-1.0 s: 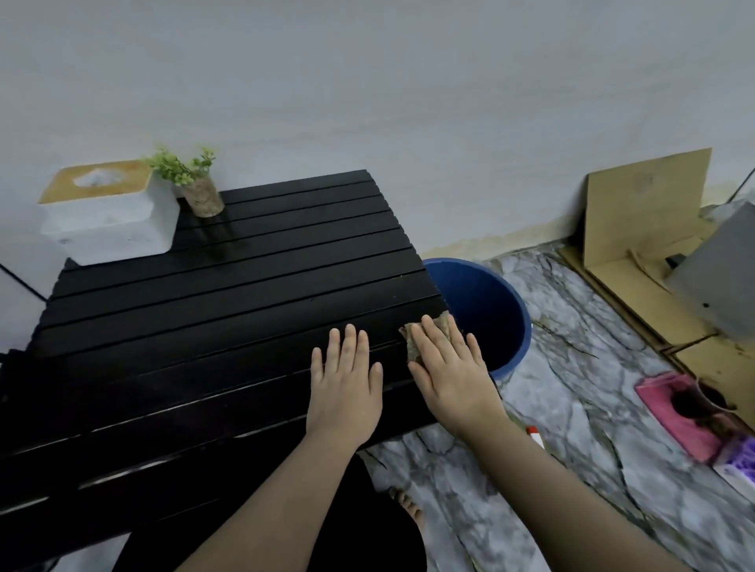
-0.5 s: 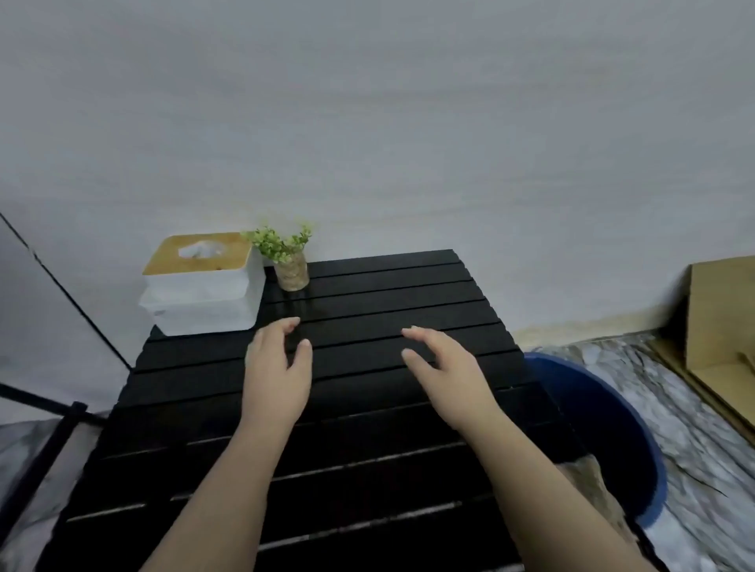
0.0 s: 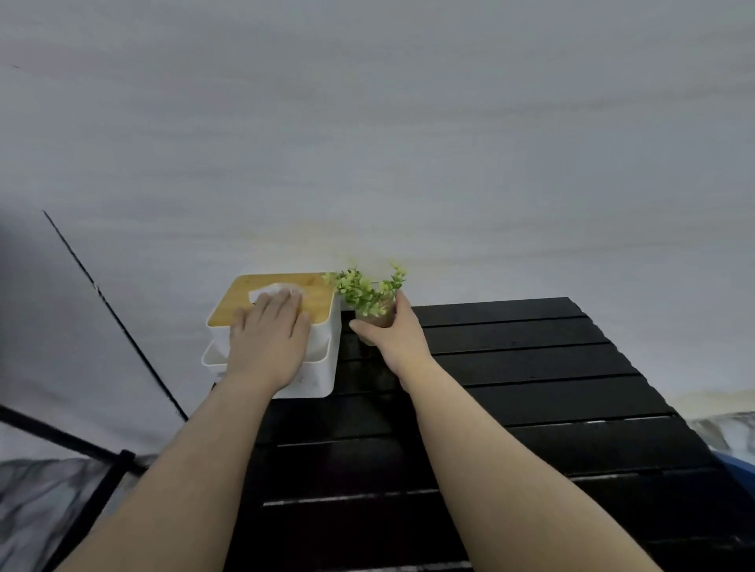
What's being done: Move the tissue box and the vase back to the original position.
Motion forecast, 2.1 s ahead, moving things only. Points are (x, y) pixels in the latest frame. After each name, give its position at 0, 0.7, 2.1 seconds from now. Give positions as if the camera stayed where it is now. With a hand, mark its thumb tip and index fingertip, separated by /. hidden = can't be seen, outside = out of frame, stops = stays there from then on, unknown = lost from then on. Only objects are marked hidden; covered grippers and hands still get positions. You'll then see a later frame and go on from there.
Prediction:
small vase with green plant: (375, 315) (525, 300) (567, 301)
white tissue box with wooden lid: (277, 333) (277, 333) (397, 316)
left hand: (300, 312)/(296, 288) (330, 308)/(322, 287) (362, 294)/(351, 280)
right hand: (347, 322)/(380, 292) (503, 296)/(536, 281) (420, 300)/(431, 284)

